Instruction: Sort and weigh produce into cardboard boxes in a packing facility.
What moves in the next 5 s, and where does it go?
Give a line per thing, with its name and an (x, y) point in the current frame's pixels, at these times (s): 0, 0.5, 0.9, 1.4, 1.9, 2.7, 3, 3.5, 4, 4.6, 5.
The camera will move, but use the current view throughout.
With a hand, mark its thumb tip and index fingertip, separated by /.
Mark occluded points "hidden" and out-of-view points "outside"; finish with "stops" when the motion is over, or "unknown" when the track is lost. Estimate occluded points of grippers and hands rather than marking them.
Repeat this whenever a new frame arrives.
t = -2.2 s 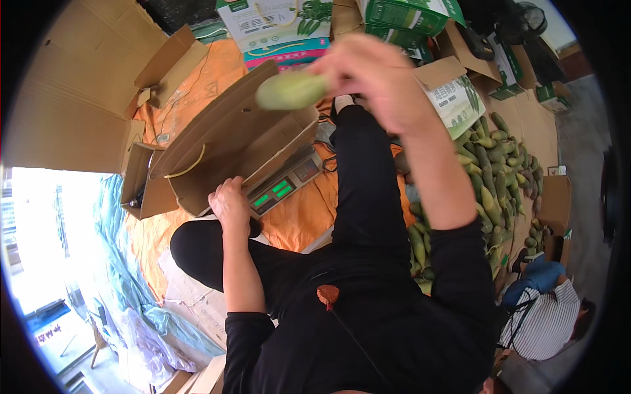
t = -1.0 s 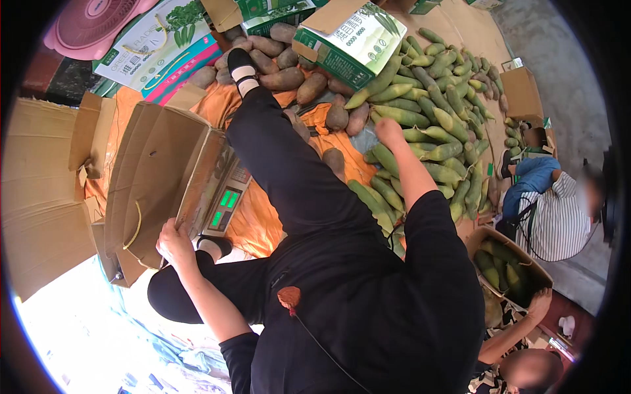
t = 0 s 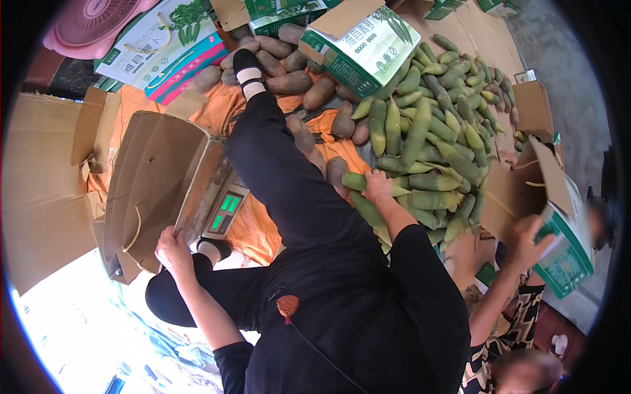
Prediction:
green and white printed carton: (537, 215) (537, 215) (537, 215) (537, 215) (537, 215) (401, 16) (399, 12) (377, 12) (360, 22) stops
green radish: (367, 183) (317, 92) (143, 195) (181, 195) stops
right hand: (367, 191)/(368, 176) (309, 121)/(311, 87) (152, 205)/(132, 189) (232, 144)/(231, 132) (357, 199)/(359, 200) (383, 67)/(396, 65) (400, 41)/(394, 45) (382, 48)/(374, 50) (378, 74)/(376, 71) (362, 187)/(373, 178) (355, 187)/(368, 174)

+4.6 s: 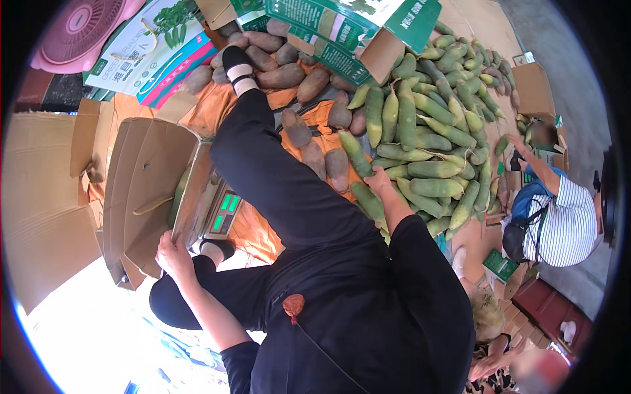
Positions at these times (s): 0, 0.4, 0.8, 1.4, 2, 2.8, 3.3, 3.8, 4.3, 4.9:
green radish: (355, 154) (352, 153) (356, 152) (321, 94) (152, 189) (193, 160) stops
green radish: (390, 116) (390, 116) (390, 116) (390, 116) (390, 116) (390, 116) (390, 116) (407, 108) (403, 104) (162, 123)
right hand: (363, 178)/(374, 168) (356, 178)/(369, 164) (359, 176)/(368, 169) (341, 131)/(340, 107) (172, 166)/(165, 160) (351, 118)/(352, 115) (383, 96)/(394, 86) (382, 105)/(383, 105) (395, 114)/(389, 115) (133, 85)/(127, 104)

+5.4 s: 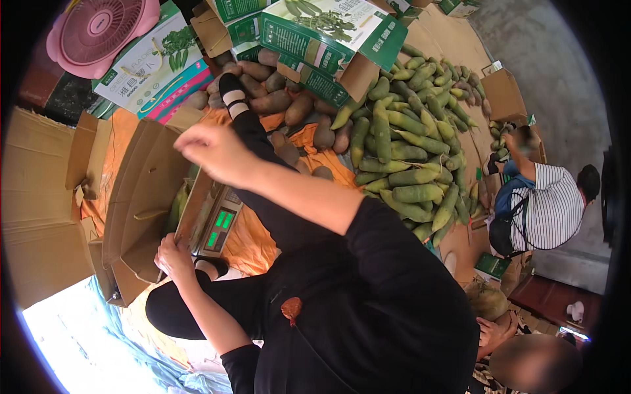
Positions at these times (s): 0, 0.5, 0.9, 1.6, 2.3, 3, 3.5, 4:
open cardboard carton with yellow rope handle: (158, 205) (163, 192) (164, 193) (164, 192) (159, 209) (161, 194) stops
green radish: (383, 133) (388, 123) (389, 126) (379, 156) (196, 141) (176, 192) stops
green radish: hidden hidden hidden hidden hidden hidden (376, 178) (397, 169)
right hand: (192, 146)/(186, 141) (375, 137)/(381, 133) (385, 146)/(400, 139) (373, 175)/(377, 171) (224, 148)/(193, 124) (317, 145)/(316, 138) (356, 196)/(356, 191) (378, 174)/(373, 163)

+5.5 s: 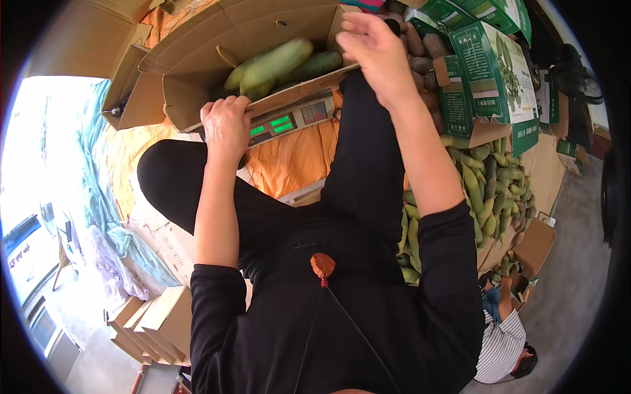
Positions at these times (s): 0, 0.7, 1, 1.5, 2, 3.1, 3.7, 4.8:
open cardboard carton with yellow rope handle: (246, 64) (257, 59) (260, 56) (254, 66) (255, 59) (249, 61) (257, 60) (263, 59)
green radish: hidden (400, 226) (389, 228) (409, 205) (429, 177) (275, 70) stops
left hand: (250, 113)/(246, 108) (245, 107)/(237, 92) (242, 108)/(234, 94) (244, 108)/(233, 97) (246, 107)/(240, 105) (244, 108)/(240, 105) (238, 98)/(235, 95) (178, 104)/(166, 119)
right hand: (347, 37)/(351, 18) (412, 194)/(414, 192) (389, 207)/(393, 206) (388, 211)/(394, 208) (425, 176)/(442, 162) (311, 27)/(313, 5) (376, 30)/(374, 23) (354, 46)/(367, 46)

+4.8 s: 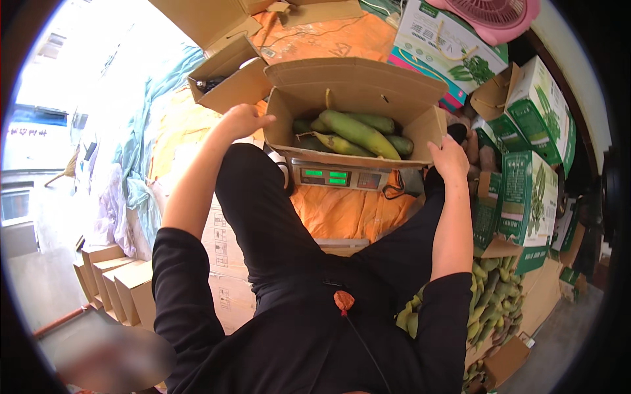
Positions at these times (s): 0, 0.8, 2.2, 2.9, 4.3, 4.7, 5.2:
open cardboard carton with yellow rope handle: (353, 116) (351, 102) (214, 279) (246, 281) stops
green and white printed carton: (525, 205) (525, 205) (525, 205) (525, 205) (538, 182) (464, 113) (383, 114)
left hand: (272, 117)/(253, 122) (257, 105)/(249, 110) (185, 301)/(188, 299) (136, 208)/(133, 201) (320, 138)/(325, 132) (318, 137)/(325, 124) (299, 115)/(300, 110)
right hand: (430, 142)/(439, 145) (426, 119)/(429, 126) (212, 216)/(223, 212) (464, 149)/(460, 148) (563, 229)/(568, 221) (514, 123)/(512, 112) (329, 116)/(328, 104)

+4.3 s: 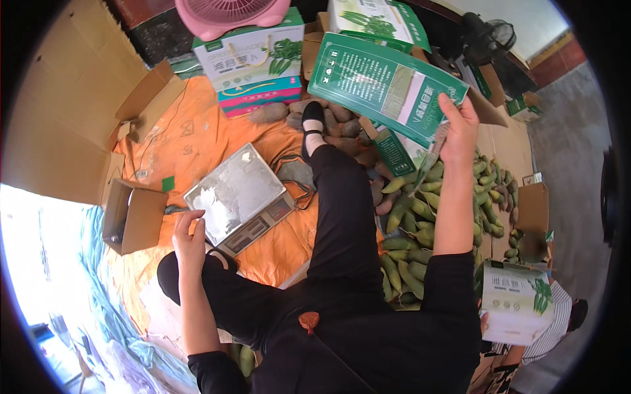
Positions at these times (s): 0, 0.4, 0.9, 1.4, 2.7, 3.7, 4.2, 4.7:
green and white printed carton: (389, 87) (270, 111) (226, 165) (218, 168) (233, 188) (229, 194) (225, 191) (224, 180)
green radish: hidden hidden hidden hidden hidden (426, 269) (396, 173) (202, 194)
left hand: (201, 222)/(201, 215) (198, 223)/(195, 211) (174, 220)/(176, 212) (189, 229)/(173, 212) (230, 237)/(229, 230) (230, 238)/(230, 232) (230, 236)/(231, 232) (224, 236)/(224, 233)
right hand: (443, 96)/(442, 85) (298, 81)/(293, 74) (191, 204)/(186, 195) (247, 178)/(247, 182) (363, 248)/(366, 245) (416, 268)/(417, 262) (400, 177)/(409, 153) (212, 210)/(204, 185)

